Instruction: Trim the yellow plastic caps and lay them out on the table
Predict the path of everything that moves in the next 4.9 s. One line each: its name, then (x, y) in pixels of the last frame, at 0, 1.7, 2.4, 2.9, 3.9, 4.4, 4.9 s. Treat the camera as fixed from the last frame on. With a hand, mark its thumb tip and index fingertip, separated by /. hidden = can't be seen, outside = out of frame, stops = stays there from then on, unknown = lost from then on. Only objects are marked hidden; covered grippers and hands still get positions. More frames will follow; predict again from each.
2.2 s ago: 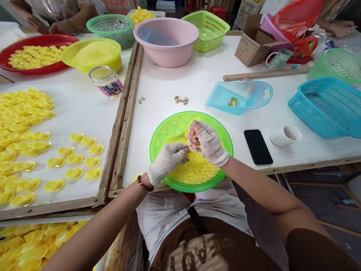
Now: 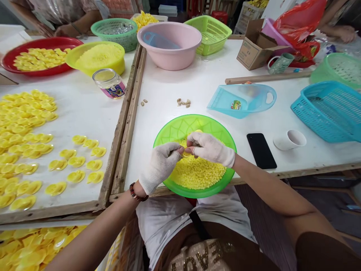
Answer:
yellow plastic cap: (185, 151) hidden (65, 142) stops
yellow plastic cap: hidden (192, 137) (183, 141) hidden (104, 125) (101, 129) (99, 132)
yellow plastic cap: (198, 135) (198, 135) (198, 135) (198, 135) (198, 135) (197, 134) (182, 140)
left hand: (182, 149)/(182, 157) (77, 127)/(58, 139) (183, 140)/(179, 140) (195, 153)/(193, 157) (95, 125)/(97, 130) (124, 121)/(124, 122) (183, 139)/(183, 138)
right hand: (187, 151)/(190, 149) (195, 135)/(193, 135) (189, 172)/(192, 173) (200, 121)/(198, 137) (202, 146)/(201, 148) (198, 132)/(196, 136) (191, 163)/(193, 162)

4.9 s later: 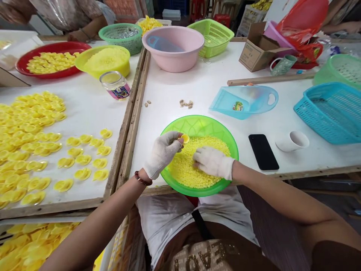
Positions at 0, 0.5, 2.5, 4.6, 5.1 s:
small batch of yellow caps: (83, 160) (83, 160) (83, 160) (39, 166) (28, 164)
left hand: (186, 139)/(185, 138) (196, 153)/(197, 156) (89, 125)/(89, 129) (102, 163)/(92, 151) (77, 156)/(70, 146)
right hand: (193, 162)/(195, 162) (197, 126)/(202, 142) (212, 162)/(210, 158) unknown

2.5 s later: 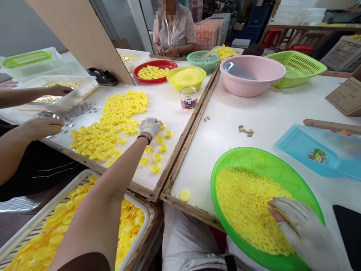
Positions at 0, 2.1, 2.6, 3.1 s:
small batch of yellow caps: (153, 149) (133, 146) (124, 139) (130, 129)
left hand: (161, 122)/(159, 125) (159, 157)/(156, 143) (144, 142)/(142, 133) (142, 135)/(133, 128)

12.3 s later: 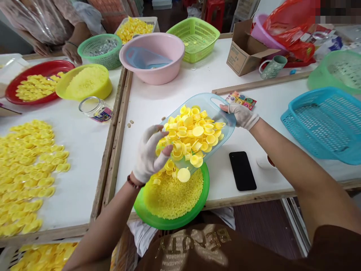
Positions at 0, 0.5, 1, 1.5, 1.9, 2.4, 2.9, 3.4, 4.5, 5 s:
translucent blue scoop: (199, 128) (200, 123) (215, 115) (211, 116) (211, 121) (209, 113) (207, 117) stops
heap of yellow caps: (191, 134) (195, 128) (209, 116) (206, 117) (206, 121) (207, 115) (203, 120) stops
left hand: (171, 149)/(170, 136) (168, 162)/(166, 158) (158, 162)/(158, 161) (168, 176)/(169, 171) (150, 178)/(154, 169) (146, 178)/(150, 175) (165, 176)/(164, 178) (157, 181)/(162, 181) (162, 185)/(164, 188) (164, 185)/(164, 189)
right hand: (219, 105)/(216, 104) (223, 106)/(219, 105) (236, 112)/(233, 110) (232, 115)/(230, 118) (234, 119)/(233, 122) (232, 96)/(231, 94) (176, 186)/(175, 183) (164, 173)/(173, 182) (166, 188)/(171, 180) (167, 190)/(171, 183)

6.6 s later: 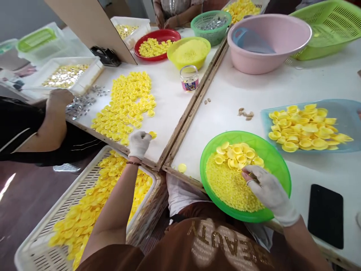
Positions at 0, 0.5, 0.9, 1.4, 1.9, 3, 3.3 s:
yellow plastic cap: (182, 132) (155, 112) stops
yellow plastic cap: hidden hidden hidden (230, 160) hidden (242, 170) (236, 170)
right hand: (246, 175)/(243, 171) (245, 166)/(243, 162) (255, 171)/(250, 169) (227, 179)/(232, 183) (274, 150)/(259, 162) (250, 172)/(249, 169) (236, 177)/(236, 164)

